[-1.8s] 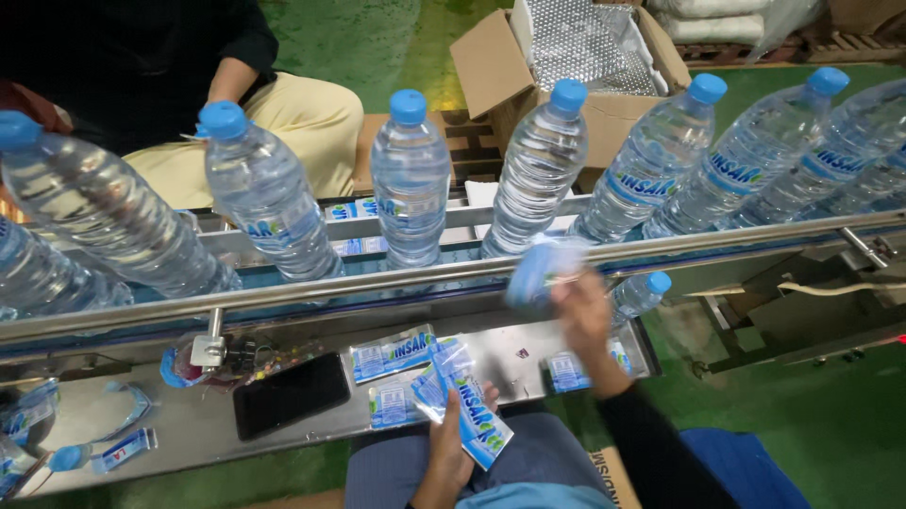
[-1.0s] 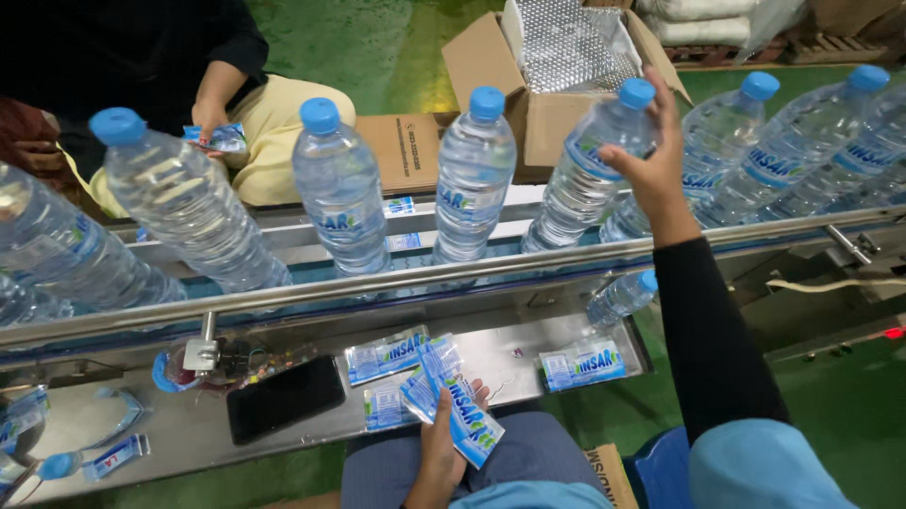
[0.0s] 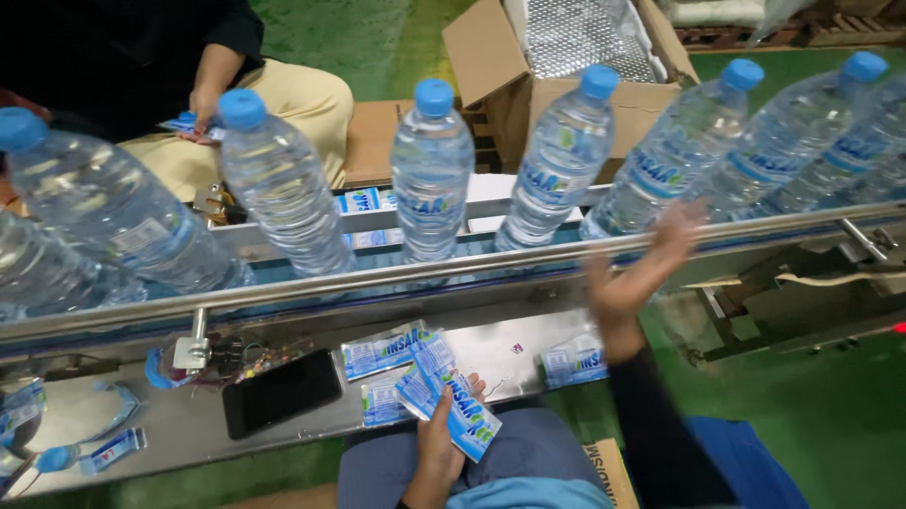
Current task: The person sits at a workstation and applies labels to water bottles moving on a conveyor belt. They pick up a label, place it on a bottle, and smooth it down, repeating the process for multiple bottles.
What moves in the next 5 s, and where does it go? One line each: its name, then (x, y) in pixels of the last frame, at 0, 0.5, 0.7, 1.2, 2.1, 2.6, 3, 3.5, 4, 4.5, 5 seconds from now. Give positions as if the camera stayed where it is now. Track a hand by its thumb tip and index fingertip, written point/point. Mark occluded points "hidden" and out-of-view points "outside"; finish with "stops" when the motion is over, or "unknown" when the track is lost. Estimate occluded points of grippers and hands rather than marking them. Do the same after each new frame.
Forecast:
blue bottle sleeve label: hidden (442, 373) (441, 367) (409, 140) (453, 199) (784, 186) stops
blue bottle sleeve label: hidden hidden hidden hidden hidden hidden hidden (443, 377) (382, 159) (349, 75) (458, 163)
right hand: (591, 270)/(662, 233) (471, 382)/(466, 378) (474, 367)/(477, 362) (469, 163)/(470, 139) (474, 181)/(541, 81) (503, 232)/(601, 173) (465, 391)/(468, 361) (475, 359)/(480, 360) (455, 179)/(463, 137) (478, 63)/(482, 71) (479, 133)/(496, 54)

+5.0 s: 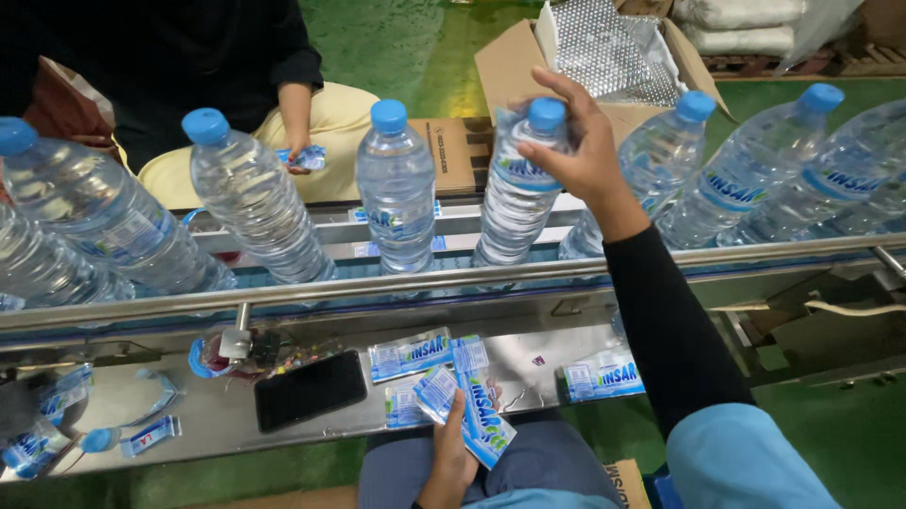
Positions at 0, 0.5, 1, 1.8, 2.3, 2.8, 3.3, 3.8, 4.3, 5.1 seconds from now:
blue bottle sleeve label: (527, 158) (568, 183) (815, 184) stops
blue bottle sleeve label: hidden hidden hidden (482, 392) (540, 173) (510, 136) (559, 189) (622, 196) stops
blue bottle sleeve label: hidden hidden hidden hidden hidden hidden hidden hidden (456, 389) (459, 115)
right hand: (516, 145)/(536, 74) (558, 184)/(637, 93) (587, 199)/(692, 155) (494, 381)/(489, 379) (548, 204)/(551, 199) (499, 121)/(518, 62) (542, 184)/(617, 100) (549, 301)/(590, 269) (480, 375)/(474, 375) (451, 111)/(457, 67)

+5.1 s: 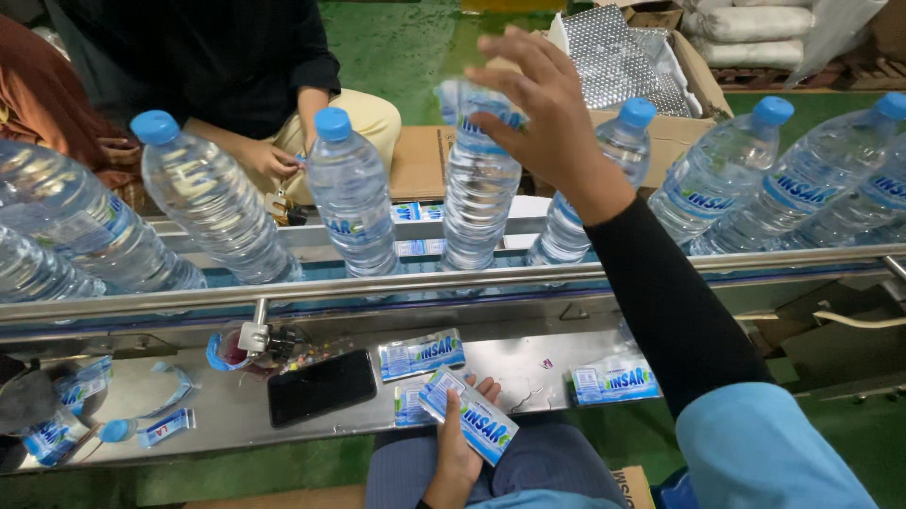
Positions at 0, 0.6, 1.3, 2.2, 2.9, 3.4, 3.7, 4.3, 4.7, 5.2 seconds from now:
stack of blue bottle labels: (470, 416) (470, 417) (472, 419) (470, 420) (469, 415) (460, 420) (460, 423) (460, 425) (470, 404) (505, 384)
blue bottle sleeve label: (478, 116) (536, 181) (860, 190) stops
blue bottle sleeve label: hidden hidden hidden (457, 194) (460, 144) (547, 181) (583, 185) (626, 203) (661, 199) (661, 199)
left hand: (452, 393)/(474, 377) (464, 395)/(474, 380) (479, 397)/(476, 388) (453, 404)/(472, 385) (455, 400)/(473, 385) (446, 400)/(463, 383) (446, 406)/(462, 389) (467, 415)/(464, 394) (481, 387)/(478, 372) (511, 357)/(501, 352)
right hand: (467, 115)/(474, 74) (520, 186)/(595, 98) (561, 281)/(611, 248) (495, 218)/(496, 210) (451, 135)/(473, 51) (515, 169)/(549, 89) (537, 176)/(581, 108) (560, 191)/(641, 151) (557, 320)/(602, 282) (518, 362)/(518, 350)

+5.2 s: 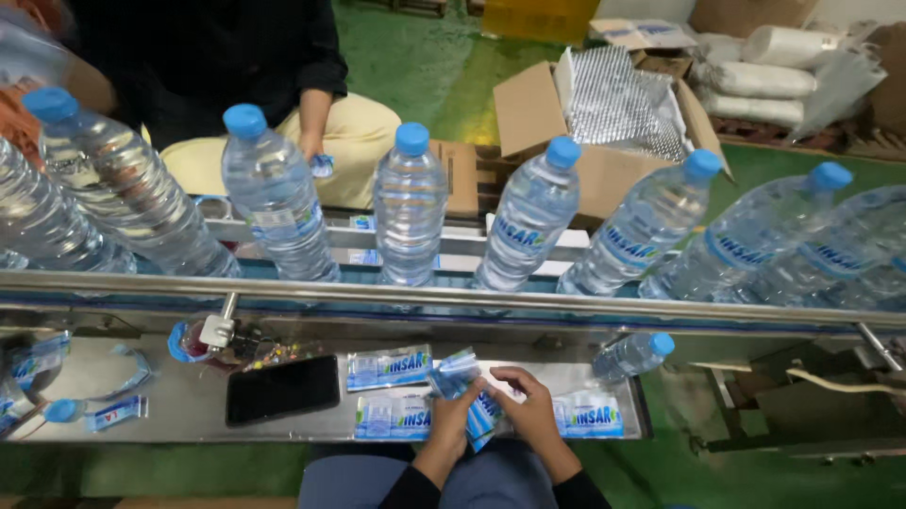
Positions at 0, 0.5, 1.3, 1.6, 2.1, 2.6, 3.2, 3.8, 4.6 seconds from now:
stack of blue bottle labels: (474, 407) (462, 397) (463, 398) (464, 396) (461, 398) stops
blue bottle sleeve label: (460, 373) (481, 358) (593, 163) (561, 159) (590, 217) (641, 246) stops
blue bottle sleeve label: hidden hidden hidden hidden hidden hidden (448, 368) (464, 380) (567, 145)
left hand: (483, 380)/(474, 373) (472, 379)/(468, 374) (471, 373)/(481, 377) (474, 371)/(484, 376) (471, 374)/(479, 376) (477, 383)/(482, 374) (469, 380)/(468, 375) (476, 381)/(458, 377) (459, 373)/(473, 371)
right hand: (489, 386)/(491, 374) (505, 364)/(505, 371) (596, 198)/(606, 190) (569, 136)/(589, 104) (582, 215)/(662, 140) (603, 255)/(701, 217) (471, 390)/(477, 367) (490, 375)/(493, 370) (604, 160)/(610, 163)

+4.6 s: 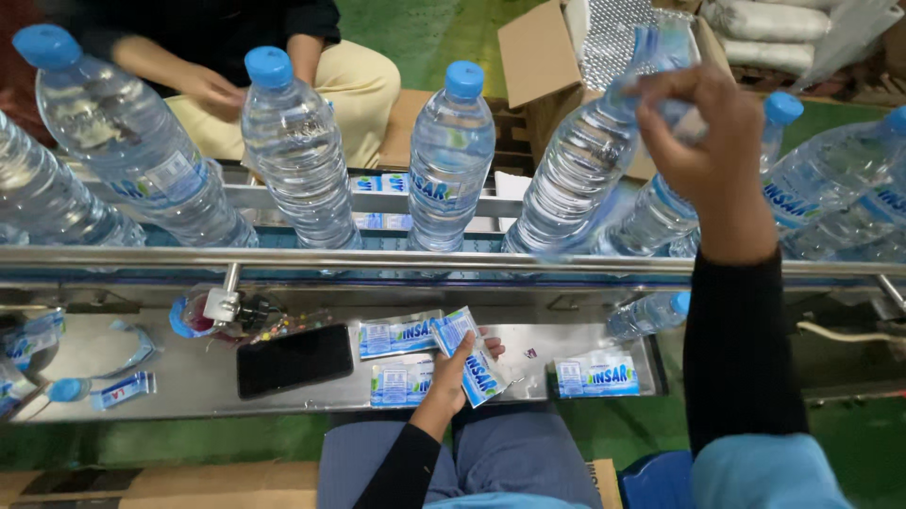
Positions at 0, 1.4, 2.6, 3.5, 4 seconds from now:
blue bottle sleeve label: (654, 68) (710, 181) outside stops
left hand: (473, 333)/(486, 331) (481, 351)/(482, 335) (474, 348)/(471, 335) (476, 348)/(475, 339) (480, 343)/(476, 340)
right hand: (645, 100)/(652, 104) (648, 189)/(791, 158) (713, 317)/(718, 316) (701, 348)/(696, 348) (487, 349)/(489, 341)

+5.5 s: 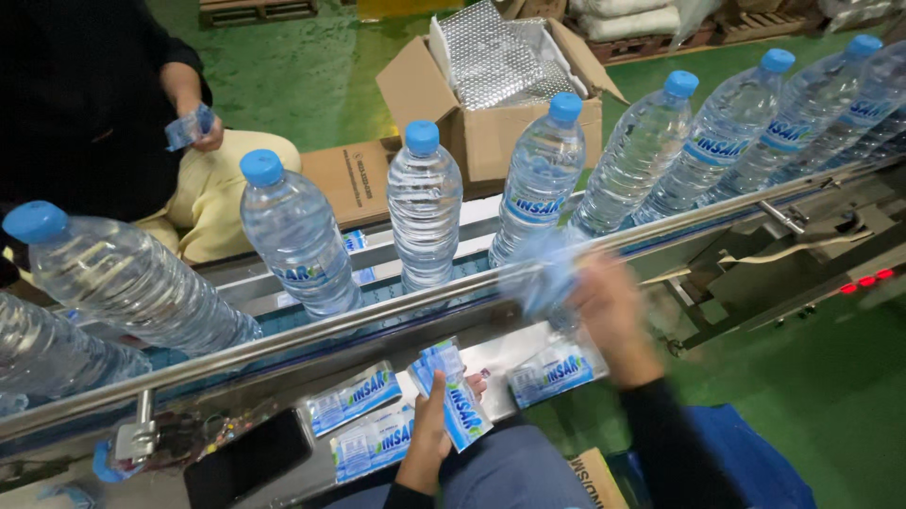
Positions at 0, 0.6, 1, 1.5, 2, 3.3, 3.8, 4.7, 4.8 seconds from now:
stack of blue bottle labels: (452, 393) (444, 401) (442, 399) (448, 403) (478, 412) (482, 414) (478, 414) stops
blue bottle sleeve label: (545, 276) (698, 88) (719, 117) (733, 141) (733, 141) (733, 141) (733, 141) hidden hidden
blue bottle sleeve label: hidden hidden hidden hidden (497, 364) (678, 108) (690, 154) (737, 145) (737, 145)
left hand: (439, 371)/(442, 384) (450, 383)/(456, 375) (454, 385)/(451, 374) (453, 376)/(451, 377) (465, 384)/(473, 386) (472, 384)/(488, 380) (491, 393)/(486, 378) (490, 389)/(479, 379) (485, 390)/(477, 382)
right hand: (582, 298)/(580, 291) (689, 88)/(725, 36) (706, 117)/(788, 74) (715, 142)/(826, 121) (526, 328)/(528, 330) (689, 91)/(710, 52) (682, 152)/(753, 124) (486, 390)/(489, 386) (485, 386)/(486, 387)

